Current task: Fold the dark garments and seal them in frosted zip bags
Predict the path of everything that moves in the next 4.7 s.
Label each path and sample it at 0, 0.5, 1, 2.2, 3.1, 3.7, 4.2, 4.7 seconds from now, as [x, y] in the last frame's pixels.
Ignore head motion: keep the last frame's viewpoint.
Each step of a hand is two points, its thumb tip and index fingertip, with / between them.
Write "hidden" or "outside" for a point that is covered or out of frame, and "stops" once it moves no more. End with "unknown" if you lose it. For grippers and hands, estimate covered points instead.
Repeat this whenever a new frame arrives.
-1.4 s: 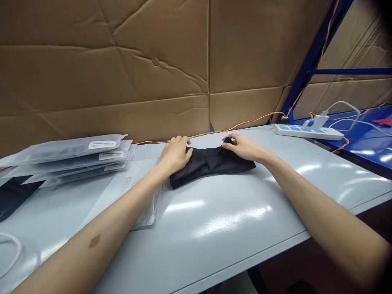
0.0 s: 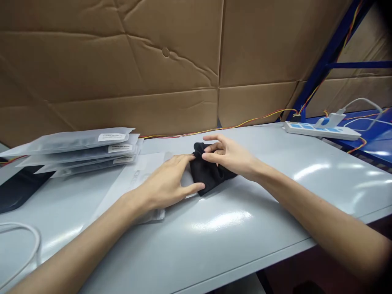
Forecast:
black fabric garment: [211, 173] [207, 173] [210, 181] [214, 185] [213, 175] [207, 187] [197, 188] [195, 168]
frosted zip bag with logo: [130, 186] [130, 186] [130, 186] [130, 186] [136, 181] [162, 170] [173, 166] [185, 150]
left hand: [203, 185]/[197, 160] [199, 174]/[186, 170] [200, 171]/[188, 163] [201, 176]/[201, 162] [177, 176]/[175, 172] [189, 179]/[193, 178] [184, 159]/[184, 164] [177, 163]/[180, 162]
right hand: [204, 156]/[202, 140] [208, 157]/[201, 154] [210, 160]/[212, 153] [208, 163]/[205, 158] [220, 158]/[217, 155] [208, 161]/[195, 164] [198, 175]/[198, 183] [196, 182]/[187, 169]

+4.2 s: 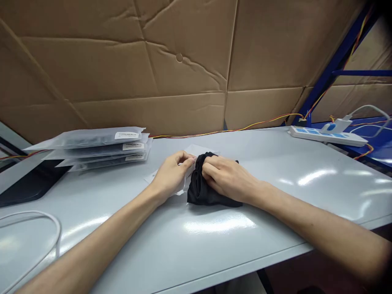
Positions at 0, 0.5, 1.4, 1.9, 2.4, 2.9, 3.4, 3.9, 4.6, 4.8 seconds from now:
black fabric garment: [207, 186] [206, 168] [207, 165] [209, 164] [207, 165] [214, 162] [222, 159] hidden hidden hidden
frosted zip bag with logo: [187, 163] [197, 149] [198, 147] [205, 148] [202, 152] [204, 154] [204, 152] [206, 153] [200, 153] [198, 155]
left hand: [195, 158]/[195, 163] [187, 161]/[190, 161] [183, 157]/[185, 159] [197, 173]/[190, 157] [190, 167]/[192, 159] [193, 177]/[203, 160] [195, 170]/[200, 170] [203, 170]/[203, 173] [201, 169]/[205, 178] [201, 171]/[205, 183]
right hand: [208, 174]/[208, 182] [206, 180]/[198, 168] [213, 154]/[209, 157] [223, 174]/[218, 149] [220, 164]/[218, 151] [228, 154]/[225, 148] [224, 160]/[217, 147] [208, 173]/[207, 171] [224, 152]/[224, 157] [225, 150]/[226, 152]

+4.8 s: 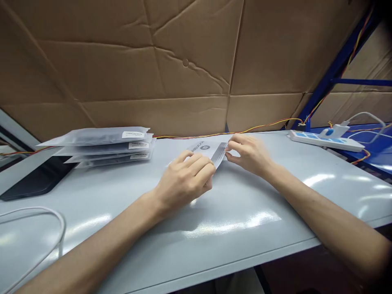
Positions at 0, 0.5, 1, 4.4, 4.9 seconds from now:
frosted zip bag with logo: [202, 154] [204, 160] [189, 194] hidden [216, 127]
stack of packed frosted bags: [103, 146] [103, 146] [103, 146] hidden [214, 142]
left hand: [205, 170]/[208, 180] [213, 178]/[218, 190] [216, 194]/[213, 164] unknown
right hand: [227, 150]/[227, 152] [234, 147]/[233, 147] [219, 157]/[216, 156] [222, 159]/[221, 158] [235, 158]/[239, 154]

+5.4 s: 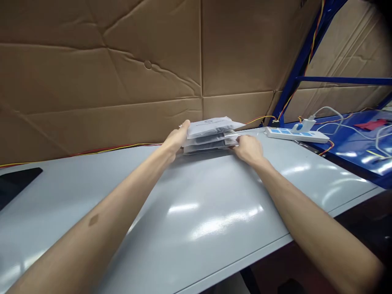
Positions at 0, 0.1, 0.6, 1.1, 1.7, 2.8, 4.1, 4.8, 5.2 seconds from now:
frosted zip bag with logo: [209, 126] [209, 126] [210, 128] [203, 128] [188, 139] [155, 214] [178, 219] [169, 212] [158, 204]
stack of packed frosted bags: [209, 139] [209, 139] [197, 144] stops
left hand: [186, 120]/[191, 133] [182, 122]/[187, 134] [153, 176]/[152, 168] [151, 181]/[153, 175] [141, 161]/[141, 148] [172, 216]/[176, 183] [192, 216]/[187, 189] [180, 197]/[173, 185] [170, 188]/[163, 178]
right hand: [231, 147]/[236, 147] [232, 146]/[237, 146] [250, 127]/[245, 121] [225, 138]/[223, 130] [193, 157]/[186, 158] [186, 173]/[188, 173] [192, 168]/[198, 175] [181, 182]/[192, 191] [177, 192]/[191, 200]

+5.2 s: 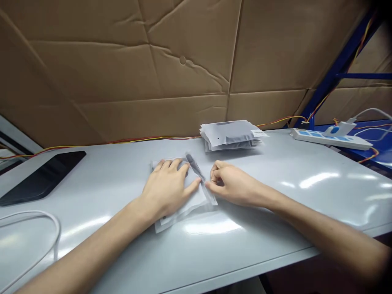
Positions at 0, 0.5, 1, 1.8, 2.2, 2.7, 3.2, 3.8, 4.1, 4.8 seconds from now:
black fabric garment: hidden hidden hidden hidden [227, 171] [225, 170] [218, 174] [220, 184] [240, 184] [216, 176]
frosted zip bag with logo: [185, 193] [184, 190] [192, 198] [193, 201] [189, 199] [167, 192] [161, 193] [155, 194] [132, 193] [132, 193]
left hand: [200, 178]/[190, 169] [197, 177]/[187, 166] [209, 186]/[203, 167] [212, 187]/[205, 166] [210, 189]/[200, 161] [191, 174]/[186, 168] [193, 177]/[184, 175] [185, 168]/[179, 169] [206, 185]/[207, 181] [210, 187]/[208, 181]
right hand: [207, 182]/[221, 192] [212, 193]/[223, 199] [213, 175]/[213, 177] [213, 181]/[218, 183] [236, 166]/[245, 171] [236, 153]/[239, 158] [213, 168]/[220, 168] [235, 160]/[236, 160] [261, 156]/[259, 154] [224, 170]/[224, 171]

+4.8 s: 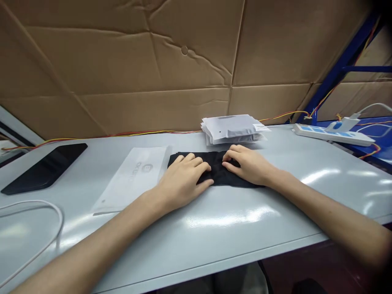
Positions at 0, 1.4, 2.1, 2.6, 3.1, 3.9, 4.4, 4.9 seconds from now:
black fabric garment: [217, 169] [208, 169] [209, 170] [207, 171] [214, 181] [218, 185] [211, 191] [210, 202]
left hand: [211, 179]/[210, 173] [179, 156]/[179, 157] [184, 167]/[179, 168] [182, 161]/[171, 170] [185, 162]/[177, 168] [205, 194]/[198, 166] [191, 173]/[192, 168] [184, 165]/[189, 167]
right hand: [225, 163]/[225, 164] [237, 159]/[236, 161] [242, 163]/[240, 162] [248, 158]/[249, 160] [249, 168]/[244, 166] [244, 167]/[239, 162] [246, 163]/[245, 165] [246, 159]/[246, 160]

